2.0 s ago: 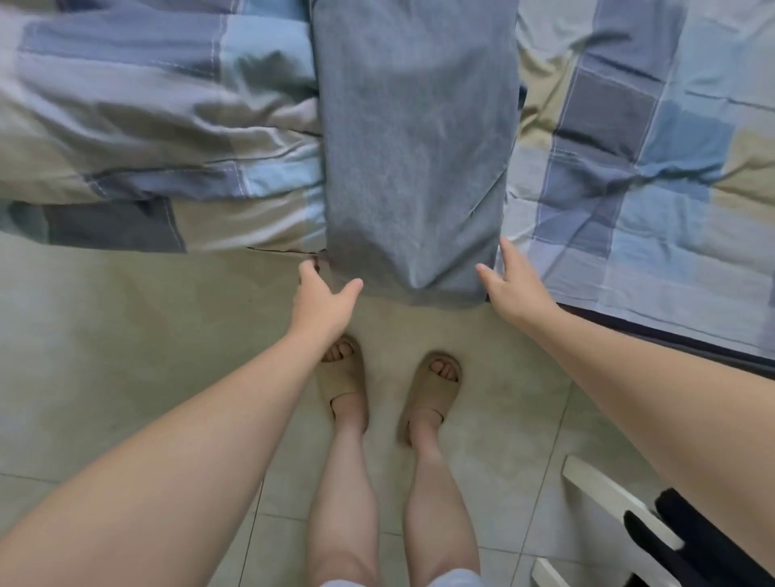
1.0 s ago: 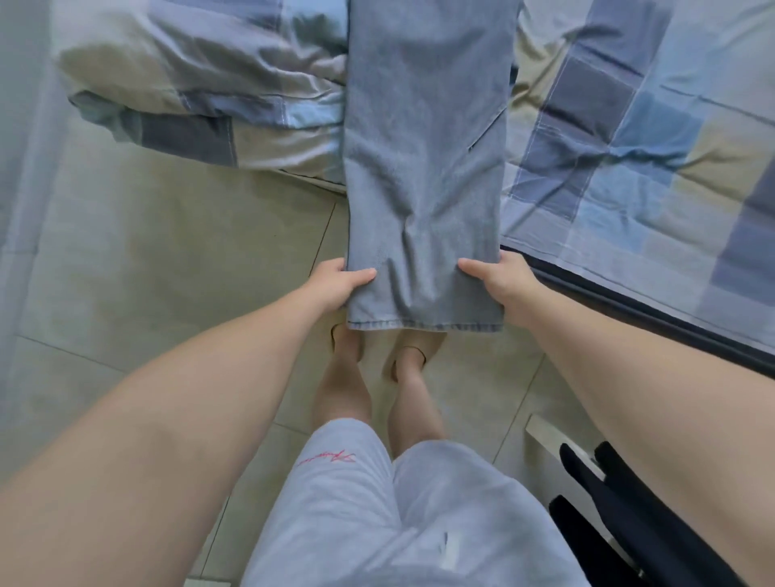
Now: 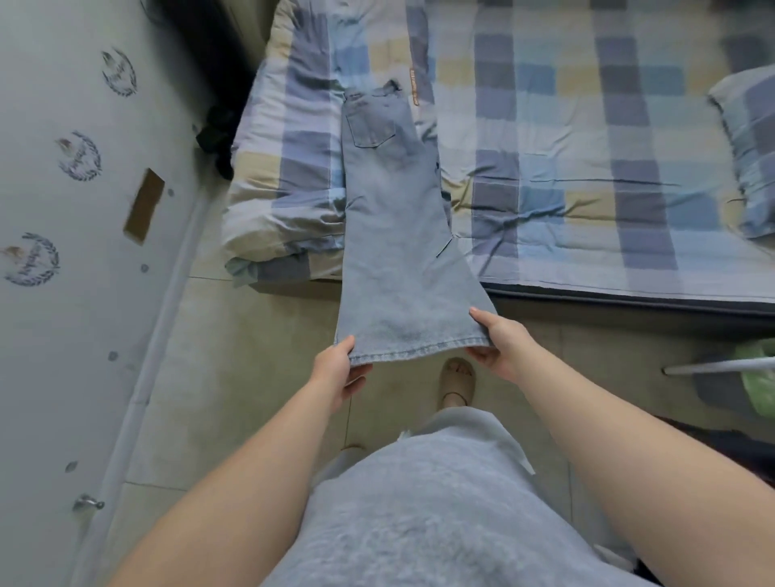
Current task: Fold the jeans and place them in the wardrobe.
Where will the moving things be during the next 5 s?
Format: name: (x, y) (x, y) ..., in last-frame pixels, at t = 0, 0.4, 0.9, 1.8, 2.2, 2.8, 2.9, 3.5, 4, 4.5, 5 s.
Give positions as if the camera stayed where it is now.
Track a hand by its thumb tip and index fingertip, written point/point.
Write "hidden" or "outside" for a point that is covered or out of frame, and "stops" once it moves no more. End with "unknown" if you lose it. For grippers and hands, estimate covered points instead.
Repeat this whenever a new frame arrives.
light blue jeans: (397, 224) (352, 296) (344, 278) (368, 156) (370, 163) (380, 199) (380, 199) (380, 199) (380, 199) (378, 227) (375, 199)
left hand: (354, 340)/(361, 345) (275, 435)/(282, 441) (274, 391)/(282, 396) (317, 116)/(328, 123) (332, 110)/(338, 115) (356, 129)/(368, 142) (357, 134)/(369, 146) (348, 238)/(350, 242) (339, 256)/(319, 267) (346, 250)/(337, 260) (339, 234)/(337, 244)
right hand: (464, 314)/(465, 317) (396, 431)/(396, 438) (400, 387)/(397, 393) (430, 125)/(427, 128) (418, 110)/(416, 115) (413, 134)/(411, 147) (414, 140)/(410, 152) (422, 220)/(417, 227) (412, 264)/(419, 271) (402, 269)/(406, 275) (410, 250)/(415, 255)

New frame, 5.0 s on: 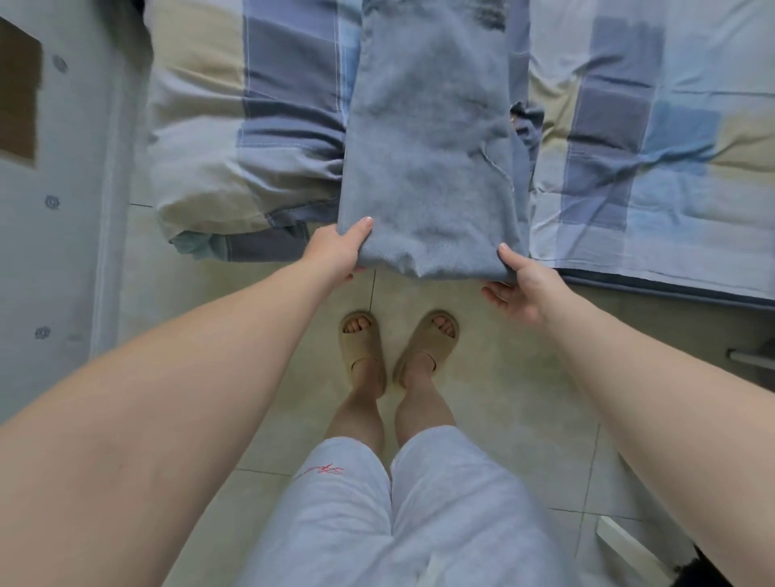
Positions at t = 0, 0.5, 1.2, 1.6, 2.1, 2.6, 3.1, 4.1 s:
light blue jeans: (430, 133) (420, 220) (436, 173) (441, 135) (437, 142) (430, 148) (430, 154) (418, 170)
left hand: (369, 216)/(362, 230) (322, 309)/(314, 324) (345, 190)/(350, 221) (357, 61)/(370, 75) (378, 24)/(390, 31) (430, 100)/(410, 57) (420, 94)/(351, 93) (376, 126)/(383, 150)
right hand: (491, 249)/(495, 254) (496, 344)/(497, 350) (572, 236)/(557, 245) (563, 94)/(543, 106) (523, 54)/(502, 63) (447, 105)/(460, 84) (473, 118)/(503, 123) (478, 168)/(458, 189)

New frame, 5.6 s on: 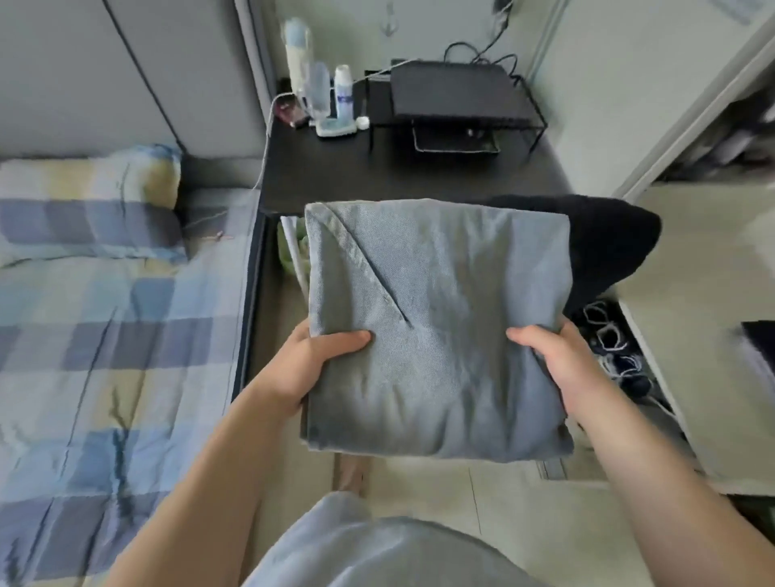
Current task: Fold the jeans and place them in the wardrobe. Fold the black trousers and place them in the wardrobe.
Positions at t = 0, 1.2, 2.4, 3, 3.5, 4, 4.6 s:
light blue jeans: (436, 329) (746, 301) (662, 285) (671, 285) (728, 277) (718, 272) (718, 272)
left hand: (370, 340)/(369, 322) outside/(764, 222) (660, 264)/(674, 250) (636, 276)/(658, 267) (699, 265)/(725, 255) (692, 274)/(704, 262) (705, 255)/(707, 242)
right hand: (506, 334)/(499, 314) outside (683, 289)/(743, 284) (661, 303)/(688, 282) (719, 293)/(749, 276) (715, 286)/(741, 282) (728, 273)/(753, 272)

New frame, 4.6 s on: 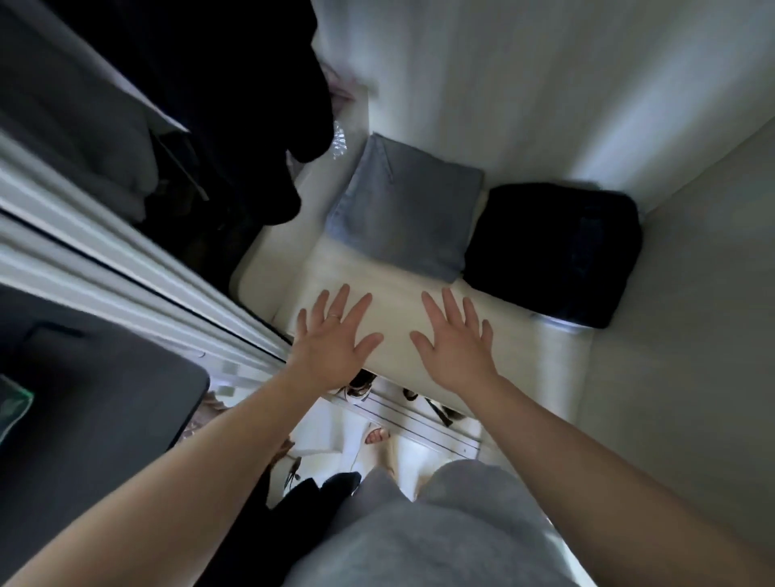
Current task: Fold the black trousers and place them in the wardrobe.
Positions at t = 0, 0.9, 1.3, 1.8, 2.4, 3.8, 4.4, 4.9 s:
black trousers: (285, 526) (285, 526) (285, 526) (269, 502) outside hidden hidden hidden
left hand: (379, 331)/(366, 293) outside outside outside unknown
right hand: (414, 328)/(427, 290) outside outside outside outside unknown

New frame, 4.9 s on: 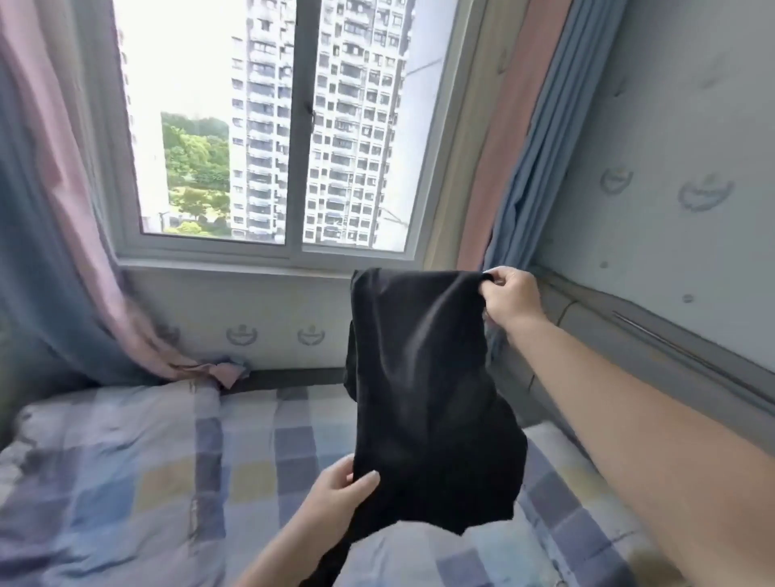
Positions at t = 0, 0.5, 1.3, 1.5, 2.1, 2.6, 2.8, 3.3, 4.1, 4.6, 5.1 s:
black trousers: (430, 405) outside outside outside (427, 555) (463, 562) (456, 570) outside outside outside outside
left hand: (374, 481)/(382, 468) (387, 499)/(390, 516) (427, 552)/(378, 516) outside/(464, 523) (497, 464)/(502, 462) outside (522, 566)/(531, 577) (511, 497)/(515, 504) (527, 582)/outside (538, 542)/(536, 544) outside/(523, 543)
right hand: (482, 286)/(475, 286) (420, 545)/(421, 529) (484, 545)/(482, 558) (484, 533)/(473, 539) (516, 513)/(477, 511) (541, 455)/(510, 463) (551, 474)/(516, 480) outside outside/(530, 566) outside (560, 531)/(541, 534)

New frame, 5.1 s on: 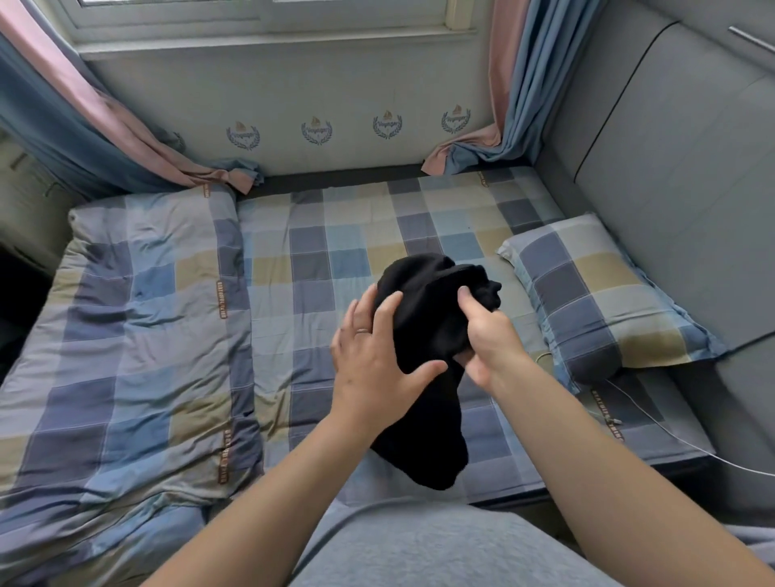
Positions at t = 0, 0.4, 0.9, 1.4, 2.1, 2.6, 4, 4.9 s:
black trousers: (430, 357) (411, 363) (395, 371) (424, 352) (380, 389) (385, 395) (387, 377) (398, 371)
left hand: (443, 360)/(395, 290) (388, 324)/(390, 315) (364, 289)/(365, 309) (399, 345)/(381, 345) (348, 308)/(355, 319) (365, 279)/(376, 293) (377, 265)/(373, 281) (349, 308)/(346, 286)
right hand: (459, 285)/(449, 291) (444, 283)/(428, 279) (413, 349)/(404, 328) (453, 276)/(438, 271) (400, 367)/(409, 315) (376, 361)/(392, 318) (405, 305)/(411, 303) (451, 323)/(449, 327)

